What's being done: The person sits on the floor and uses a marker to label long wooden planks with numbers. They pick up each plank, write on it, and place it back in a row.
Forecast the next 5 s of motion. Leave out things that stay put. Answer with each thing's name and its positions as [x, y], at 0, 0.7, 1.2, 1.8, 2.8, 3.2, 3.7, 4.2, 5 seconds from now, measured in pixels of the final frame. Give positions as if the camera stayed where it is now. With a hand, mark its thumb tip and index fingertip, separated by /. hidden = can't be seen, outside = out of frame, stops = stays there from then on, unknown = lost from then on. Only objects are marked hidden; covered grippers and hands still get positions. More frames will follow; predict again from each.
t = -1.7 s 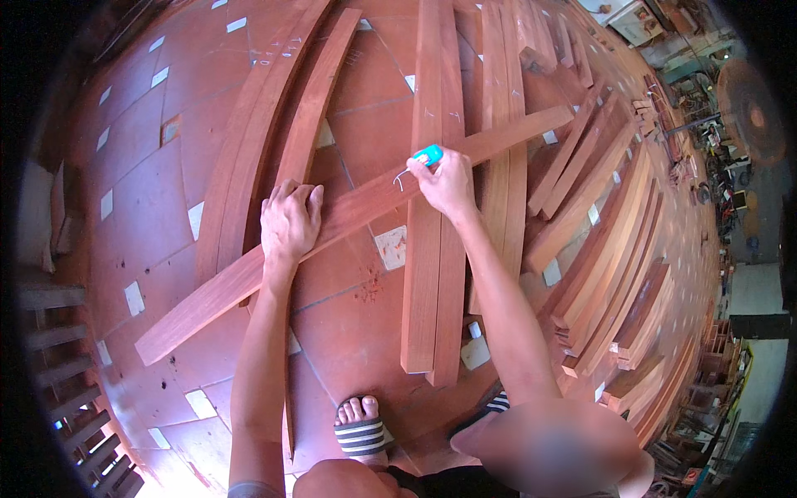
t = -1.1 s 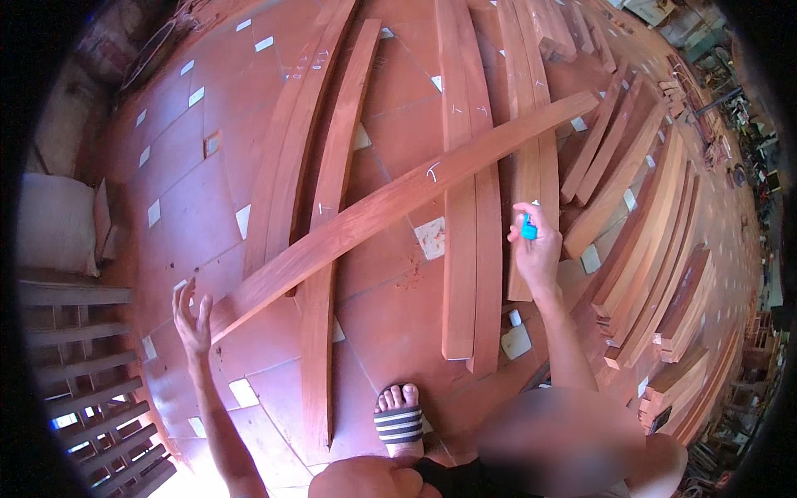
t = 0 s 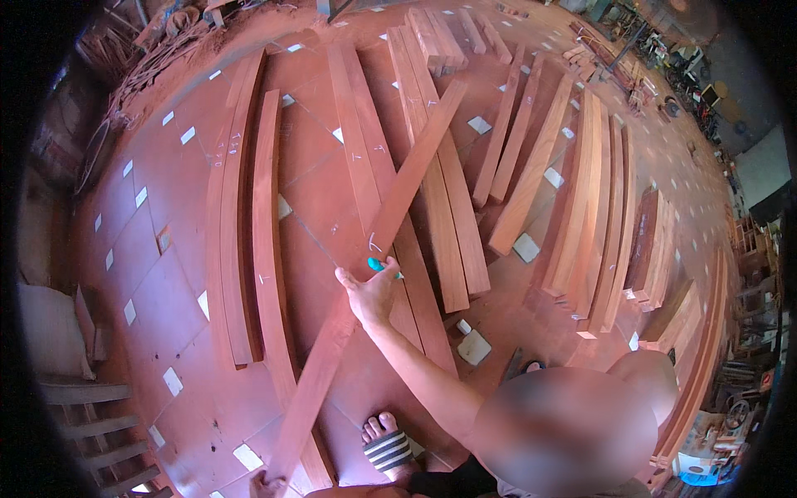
turquoise marker with white tip: [377, 265] [239, 280] hidden outside [341, 332] [358, 323] [368, 313] [376, 315] [376, 314]
long reddish wooden plank: [361, 276] [391, 211] hidden [258, 452] [315, 317] stops
long wooden plank with dark knot: [268, 286] [268, 286] [268, 286] [268, 286] [268, 286] [268, 286] [271, 310] stops
left hand: [285, 484]/[273, 467] [345, 459]/[313, 454] outside outside [362, 426]/[335, 423] [344, 462]/[302, 454] [342, 481]/[307, 455] [333, 480]/[308, 462] [340, 479]/[306, 457]
right hand: [345, 268]/[392, 258] [373, 49]/[382, 48] unknown

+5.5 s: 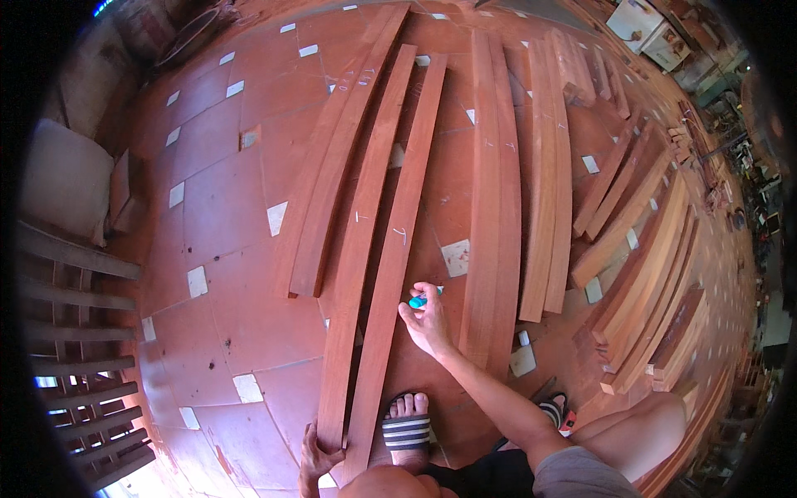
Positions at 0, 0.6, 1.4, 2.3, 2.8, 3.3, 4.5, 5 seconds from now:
turquoise marker with white tip: [418, 301] [423, 302] [449, 295] [463, 278] [461, 282] [471, 276] [463, 284] [451, 293]
long wooden plank with dark knot: [355, 253] [342, 253] [347, 271] [336, 312] [333, 308] [334, 316] [338, 300] [346, 278]
left hand: [344, 447]/[320, 416] [321, 455]/[319, 425] [326, 434]/[304, 422] [306, 438]/[316, 443] [331, 448]/[303, 433] [331, 448]/[309, 440] [337, 452]/[316, 449] [338, 454]/[317, 450]
right hand: [399, 305]/[415, 286] [402, 305]/[419, 286] [430, 299]/[444, 282] [442, 283]/[457, 266] [442, 286]/[456, 270] [451, 281]/[463, 264] [441, 288]/[457, 272] [432, 297]/[447, 280]

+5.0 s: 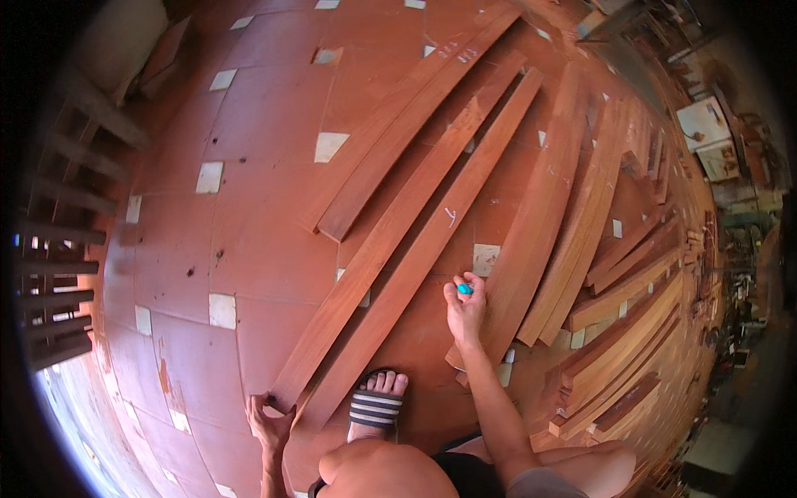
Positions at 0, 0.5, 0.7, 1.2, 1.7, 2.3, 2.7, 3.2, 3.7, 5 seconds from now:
turquoise marker with white tip: [464, 289] [456, 290] [446, 289] [424, 264] [435, 273] [420, 272] [420, 258] [421, 262] [420, 267] [420, 286]
long wooden plank with dark knot: [386, 237] [386, 216] [380, 213] [382, 210] [379, 216] [386, 216] [388, 216] [386, 206] stops
left hand: [291, 408]/[271, 398] [285, 408]/[277, 393] [295, 412]/[273, 383] [281, 411]/[279, 397] [284, 410]/[283, 395] [301, 414]/[276, 378] [305, 415]/[279, 378] [286, 409]/[273, 388] stops
right hand: [447, 285]/[464, 275] [437, 284]/[457, 274] [425, 283]/[445, 273] [388, 266]/[433, 256] [405, 279]/[435, 262] [383, 277]/[429, 261] [386, 261]/[430, 246] [389, 264]/[428, 249] [392, 269]/[427, 253] [396, 286]/[427, 272]

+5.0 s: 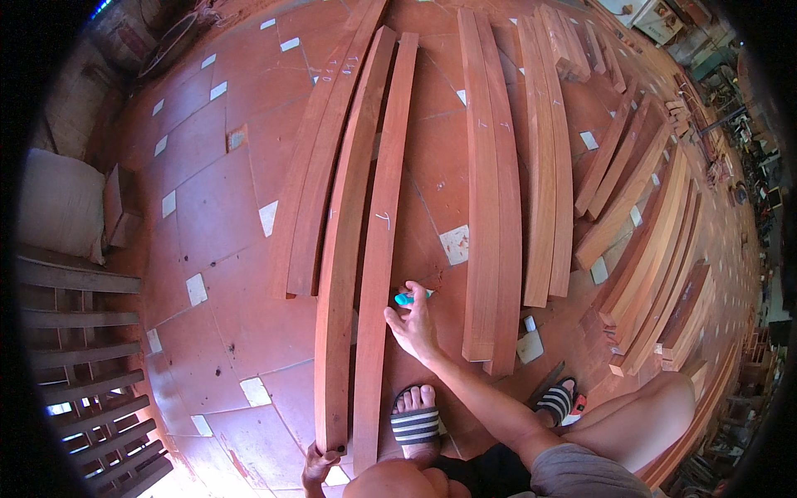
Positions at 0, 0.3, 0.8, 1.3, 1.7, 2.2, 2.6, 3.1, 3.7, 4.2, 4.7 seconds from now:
turquoise marker with white tip: [407, 299] [414, 295] [427, 287] [433, 290] [431, 290] [429, 289] [370, 331] [390, 276] [431, 268] [483, 268] [488, 265]
long reddish wooden plank: [376, 261] [376, 261] [376, 261] [376, 261] [376, 261] [376, 261] [375, 293] [391, 248] [401, 229] stops
long wooden plank with dark knot: [341, 244] [344, 250] [343, 259] [345, 260] [342, 260] [344, 280] [344, 280] [344, 280] [350, 226] [361, 304] [349, 329]
left hand: [337, 455]/[334, 441] [341, 454]/[330, 432] [335, 446]/[310, 444] [335, 444]/[308, 440] [334, 447]/[305, 436] [345, 447]/[307, 447] [378, 469]/[348, 460] [386, 438]/[356, 424] [341, 355]/[319, 340] [339, 469]/[310, 454] [380, 383]/[348, 355]
right hand: [385, 309]/[408, 283] [393, 304]/[416, 279] [404, 297]/[427, 272] [410, 297]/[434, 274] [408, 298]/[433, 275] [406, 299]/[421, 272] [389, 349]/[356, 337] [402, 294]/[379, 282] [422, 296]/[419, 267] [466, 278]/[474, 252] [466, 277]/[476, 250]

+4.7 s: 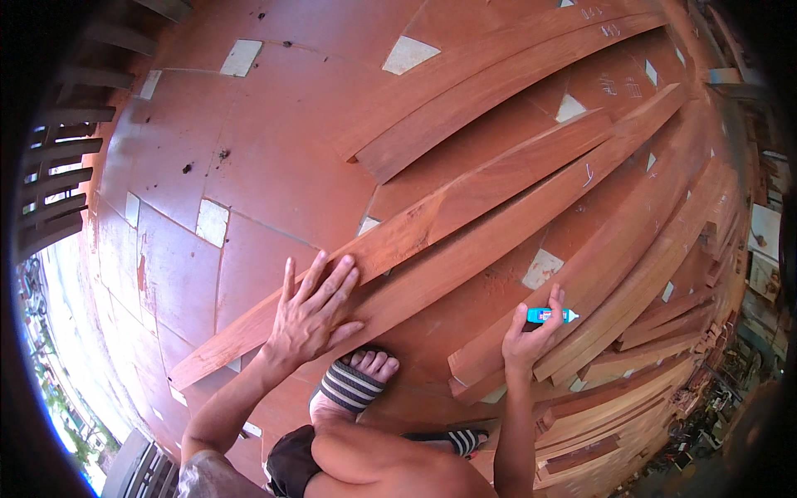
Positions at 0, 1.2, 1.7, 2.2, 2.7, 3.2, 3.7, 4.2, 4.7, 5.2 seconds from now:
turquoise marker with white tip: [549, 316] [531, 301] [544, 356] [518, 389] [519, 386] [518, 358] [504, 273] [492, 248] [492, 248] [499, 288]
long wooden plank with dark knot: [380, 248] [400, 170] [484, 167] [498, 165] [494, 165] [493, 181] [498, 168] [501, 158] [502, 160] [523, 172]
left hand: [359, 325]/[352, 272] [232, 328]/[217, 296] [342, 271]/[359, 237] [349, 245]/[383, 246] [425, 240]/[437, 189] [433, 249]/[445, 182] [294, 332]/[281, 302] [312, 315]/[297, 285] [320, 317]/[301, 285] [506, 220]/[494, 136]
right hand: [523, 304]/[553, 294] [505, 296]/[538, 289] [514, 344]/[553, 341] [491, 379]/[528, 376] [492, 376]/[533, 371] [491, 352]/[528, 336] [471, 260]/[509, 254] [459, 236]/[501, 234] [459, 235]/[500, 234] [498, 275]/[513, 268]

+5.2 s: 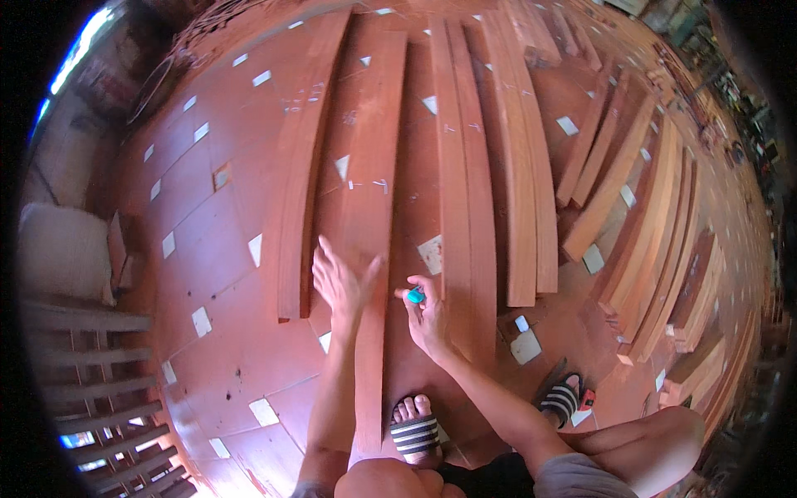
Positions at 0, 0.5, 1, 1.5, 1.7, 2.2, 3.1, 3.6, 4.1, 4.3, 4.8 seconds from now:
turquoise marker with white tip: [416, 296] [457, 224] [349, 154] [347, 161] [383, 153] [488, 227] [649, 374] [553, 394] [555, 387] [581, 397] [577, 403]
long wooden plank with dark knot: [352, 234] [354, 229] [359, 226] [357, 229] [357, 221] [357, 183] stops
left hand: [379, 262]/[318, 241] [395, 240]/[340, 221] [394, 225]/[366, 209] [392, 227]/[361, 212] [399, 235]/[350, 217] [397, 213]/[344, 195] [367, 155]/[328, 140] [447, 278]/[455, 258] [489, 321]/[500, 290] [462, 306]/[439, 266] [421, 277]/[395, 246]
right hand: [404, 292]/[411, 278] [442, 221]/[439, 221] [348, 168]/[362, 161] [348, 170]/[360, 162] [368, 167]/[389, 170] [472, 232]/[477, 232] [643, 374]/[645, 357] [543, 400]/[552, 386] [551, 389]/[560, 377] [568, 398]/[580, 383] [567, 405]/[589, 394]

